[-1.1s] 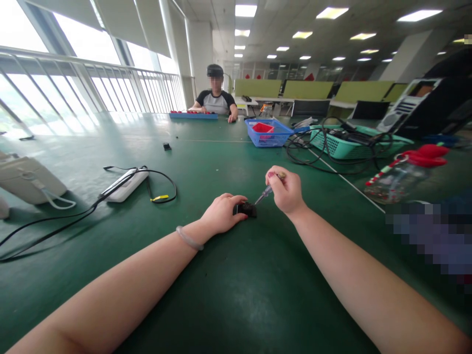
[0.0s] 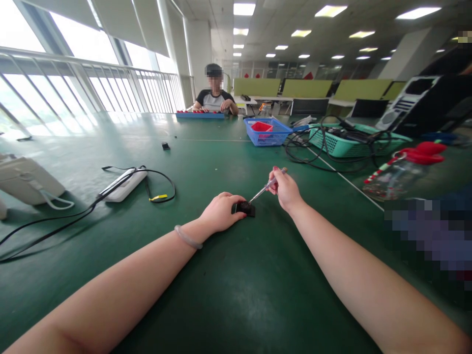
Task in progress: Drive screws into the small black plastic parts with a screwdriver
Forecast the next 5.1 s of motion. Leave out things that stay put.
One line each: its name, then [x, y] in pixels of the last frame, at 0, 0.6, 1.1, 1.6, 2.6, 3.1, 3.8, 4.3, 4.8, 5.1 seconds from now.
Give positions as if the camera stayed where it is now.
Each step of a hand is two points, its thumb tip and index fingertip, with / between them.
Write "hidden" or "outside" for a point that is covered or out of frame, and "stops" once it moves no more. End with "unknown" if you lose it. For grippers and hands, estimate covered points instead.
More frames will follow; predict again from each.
clear-handled screwdriver: [267, 186] [265, 189] [263, 187] [262, 187] [266, 190] [261, 186] [263, 189] [255, 190] [261, 188] [251, 193]
right hand: [273, 167]/[272, 180] [269, 171]/[268, 185] [264, 175]/[266, 177] [269, 175]/[268, 170] [275, 171]/[275, 168] [262, 176]/[262, 169] [265, 177]/[266, 174] [249, 189]/[250, 184] [261, 176]/[262, 172] [252, 188]/[249, 182]

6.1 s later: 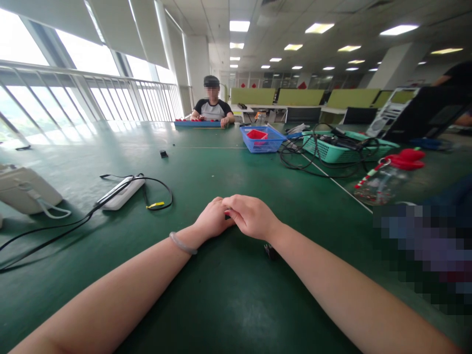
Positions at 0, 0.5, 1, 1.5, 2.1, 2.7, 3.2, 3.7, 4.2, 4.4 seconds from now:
clear-handled screwdriver: [245, 196] [246, 193] [261, 186] [266, 199] [271, 199] [268, 202] stops
black plastic housing: [237, 212] [237, 212] [238, 209] [238, 212] [238, 212] [238, 212] [238, 212] [122, 230] stops
left hand: [236, 217]/[233, 215] [240, 221]/[240, 208] [237, 208]/[240, 195] [229, 209]/[233, 204] [285, 274]/[286, 242] [206, 254]/[220, 250] [121, 218]/[123, 205] [119, 223]/[123, 212] [116, 225]/[122, 216] [122, 230]/[124, 220]
right hand: [229, 210]/[221, 207] [244, 189]/[241, 184] [271, 173]/[272, 171] [274, 182]/[273, 179] [278, 182]/[277, 179] [274, 182]/[273, 179] stops

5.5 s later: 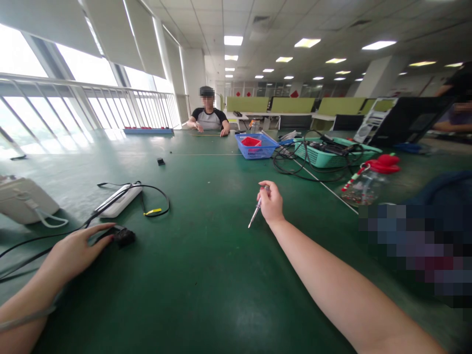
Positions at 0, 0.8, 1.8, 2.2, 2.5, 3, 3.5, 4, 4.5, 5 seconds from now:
clear-handled screwdriver: [257, 208] [257, 209] [256, 209] [257, 208] [254, 205] [254, 202] [254, 212] [259, 220] [257, 212] [261, 208]
black plastic housing: [122, 237] [121, 237] [122, 239] [124, 241] [127, 240] [206, 237] [236, 224] stops
left hand: [112, 233]/[113, 224] [120, 243]/[123, 225] [121, 243]/[126, 227] [125, 251]/[130, 231] [130, 246]/[135, 231] [209, 243]/[216, 231] [240, 232]/[242, 211] [238, 228]/[241, 216] stops
right hand: [261, 189]/[259, 185] [260, 189]/[259, 185] [260, 189]/[258, 185] [260, 188]/[259, 185] [256, 190]/[255, 180] [252, 196]/[252, 185] [249, 213]/[245, 210] [255, 220]/[253, 222] [263, 206]/[258, 212] [266, 199]/[262, 206]

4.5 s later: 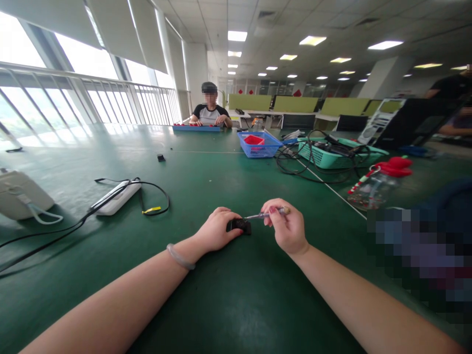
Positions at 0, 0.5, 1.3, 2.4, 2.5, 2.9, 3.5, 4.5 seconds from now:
clear-handled screwdriver: [264, 214] [267, 210] [267, 206] [266, 203] [266, 203] [265, 204] [266, 204] [262, 207]
right hand: [270, 209]/[265, 215] [273, 200]/[269, 208] [274, 194]/[272, 192] [271, 195]/[275, 179] [271, 195]/[276, 179] [274, 194]/[275, 181] [273, 192]/[273, 184] [267, 197]/[267, 191]

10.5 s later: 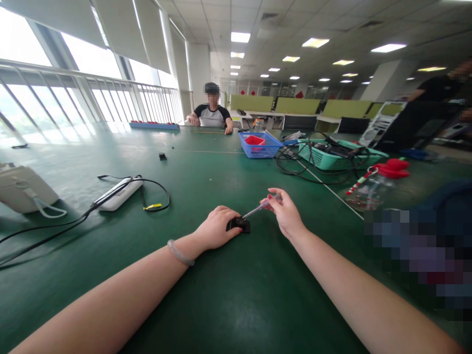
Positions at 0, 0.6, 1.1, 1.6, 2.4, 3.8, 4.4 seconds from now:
clear-handled screwdriver: [262, 206] [265, 204] [267, 205] [266, 209] [266, 211] [257, 227] [254, 229]
right hand: [267, 193]/[269, 191] [273, 192]/[275, 189] [272, 194]/[276, 190] [266, 201]/[273, 199] [264, 205]/[272, 204] [251, 227]/[254, 227] [247, 232]/[251, 233]

